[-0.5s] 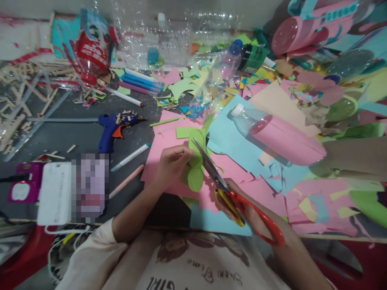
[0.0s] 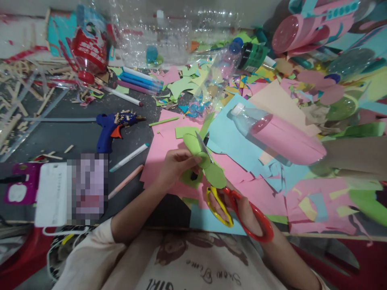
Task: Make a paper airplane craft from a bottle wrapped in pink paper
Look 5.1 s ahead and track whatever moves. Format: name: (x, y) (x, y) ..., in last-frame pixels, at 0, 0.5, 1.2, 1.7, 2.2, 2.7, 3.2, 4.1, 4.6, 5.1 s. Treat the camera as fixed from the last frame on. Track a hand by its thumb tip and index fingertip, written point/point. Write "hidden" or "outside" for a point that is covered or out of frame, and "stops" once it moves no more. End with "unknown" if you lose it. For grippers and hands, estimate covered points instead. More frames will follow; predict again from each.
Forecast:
red and yellow scissors: (223, 192) (225, 190) (223, 189) (228, 191) (229, 191) (227, 190) (227, 189) (225, 188) (228, 188) (233, 188)
green paper propeller cutout: (204, 160) (203, 161) (206, 160) (206, 161) (203, 168) (204, 170) (197, 170) (194, 175) (190, 174) (188, 176)
left hand: (206, 158)/(195, 166) (203, 153)/(194, 166) (202, 154)/(199, 168) (200, 153)/(196, 168) (201, 154)/(191, 166) (200, 156)/(195, 166) (198, 152)/(190, 164) (203, 154)/(192, 167) (202, 155)/(199, 169) (204, 160)/(200, 173)
right hand: (247, 200)/(215, 200) (249, 199)/(213, 203) (249, 202)/(219, 203) (245, 199)/(213, 191) (249, 205)/(215, 196) (243, 200)/(213, 193) unknown

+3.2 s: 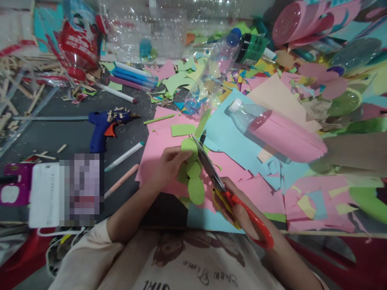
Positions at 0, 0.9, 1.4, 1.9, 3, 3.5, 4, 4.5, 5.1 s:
red and yellow scissors: (223, 189) (221, 188) (224, 187) (230, 187) (255, 173) (260, 156) stops
green paper propeller cutout: (193, 169) (190, 174) (186, 174) (183, 175) (175, 154) (191, 152) (196, 148) (212, 142) (212, 141)
blue hot glue gun: (106, 124) (106, 124) (106, 124) (106, 124) (106, 124) (106, 124) (106, 124) (107, 120) (152, 117)
left hand: (194, 151)/(186, 163) (198, 152)/(188, 166) (198, 154)/(195, 167) (200, 159)/(195, 172) (182, 137)/(182, 148) (187, 144)/(182, 130) (197, 151)/(189, 139) (117, 129)/(94, 137) (160, 135)/(146, 120)

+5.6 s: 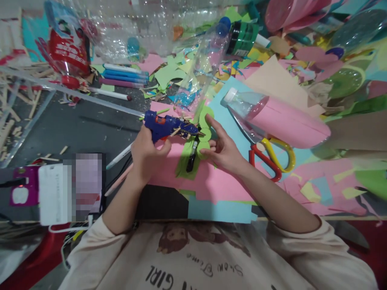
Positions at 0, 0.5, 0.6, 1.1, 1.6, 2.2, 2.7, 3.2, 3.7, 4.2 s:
blue hot glue gun: (168, 126) (170, 128) (170, 127) (170, 131) (170, 132) (167, 129) (172, 133) (172, 134) (168, 130) (84, 108)
left hand: (165, 140)/(154, 126) (163, 141)/(156, 132) (164, 140)/(154, 132) (166, 142)/(155, 137) (163, 143)/(153, 141) (159, 141)/(149, 137) (163, 144)/(155, 140) (164, 145)/(155, 141) (161, 144)/(152, 138) (108, 124)/(86, 106)

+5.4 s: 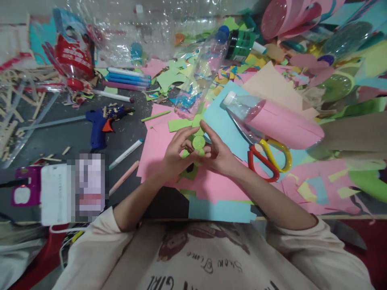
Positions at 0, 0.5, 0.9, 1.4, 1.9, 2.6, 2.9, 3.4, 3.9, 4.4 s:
green paper propeller cutout: (198, 142) (184, 132) (184, 133) (186, 134) (189, 137) (189, 133) (188, 131) (187, 125) (187, 124) (179, 130)
white-capped bottle wrapped in pink paper: (276, 122) (276, 122) (263, 129) (243, 140) (237, 142) (240, 137) (240, 135) (244, 132) (243, 131) (231, 135)
left hand: (201, 151)/(199, 129) (183, 141)/(183, 120) (184, 141)/(182, 119) (189, 142)/(186, 119) (191, 146)/(190, 123) (182, 144)/(189, 123) (184, 144)/(195, 124) (181, 144)/(190, 123) (180, 144)/(189, 124) (173, 144)/(177, 115)
right hand: (190, 159)/(194, 119) (263, 117)/(276, 89) (253, 135)/(251, 112) (242, 150)/(229, 126) (234, 154)/(224, 130) (239, 146)/(229, 126) (240, 144)/(230, 125) (242, 140)/(229, 121) (239, 139)/(229, 120) (228, 143)/(220, 128)

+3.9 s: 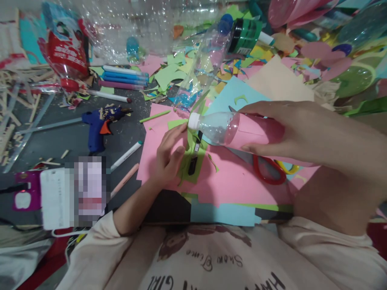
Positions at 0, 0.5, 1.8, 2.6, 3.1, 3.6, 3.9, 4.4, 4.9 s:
green paper propeller cutout: (187, 126) (179, 132) (171, 166) (175, 138) (176, 125) (177, 120) (177, 117) (176, 120) (182, 134)
white-capped bottle wrapped in pink paper: (249, 133) (236, 137) (214, 155) (226, 136) (232, 133) (234, 131) (232, 132) (221, 135) (234, 133)
left hand: (181, 148)/(189, 125) (172, 147)/(177, 116) (148, 146)/(166, 107) (163, 148)/(183, 116) (160, 146)/(178, 114) (174, 152)/(177, 115) (175, 148)/(178, 114) (172, 140)/(175, 114) (174, 144)/(179, 115)
right hand: (245, 141)/(233, 119) (232, 146)/(224, 129) (213, 163)/(206, 158) (224, 143)/(211, 129) (227, 140)/(213, 120) (228, 138)/(216, 117) (222, 139)/(219, 123) (216, 145)/(218, 131) (229, 144)/(216, 121)

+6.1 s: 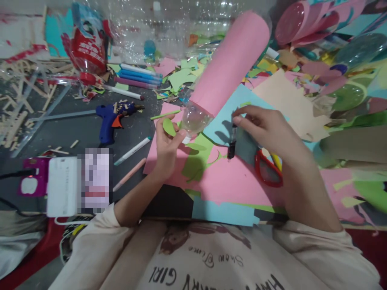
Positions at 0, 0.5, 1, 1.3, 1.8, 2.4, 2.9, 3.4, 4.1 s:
green paper propeller cutout: (174, 131) (220, 175) (204, 182) (205, 182) (205, 185) (199, 196) (201, 190) (200, 183) (201, 184)
white-capped bottle wrapped in pink paper: (227, 71) (222, 124) (205, 128) (202, 128) (204, 128) (191, 132) (199, 130) (204, 126) (206, 125)
left hand: (186, 132)/(174, 117) (212, 175)/(213, 138) (204, 151)/(192, 115) (204, 148)/(187, 111) (200, 144)/(189, 113) unknown
right hand: (230, 119)/(230, 120) (219, 138)/(239, 103) (196, 167)/(212, 120) (197, 166)/(217, 121) (198, 172)/(199, 139) (196, 175)/(201, 130) (195, 174)/(207, 126) (196, 165)/(212, 124) (198, 165)/(215, 122)

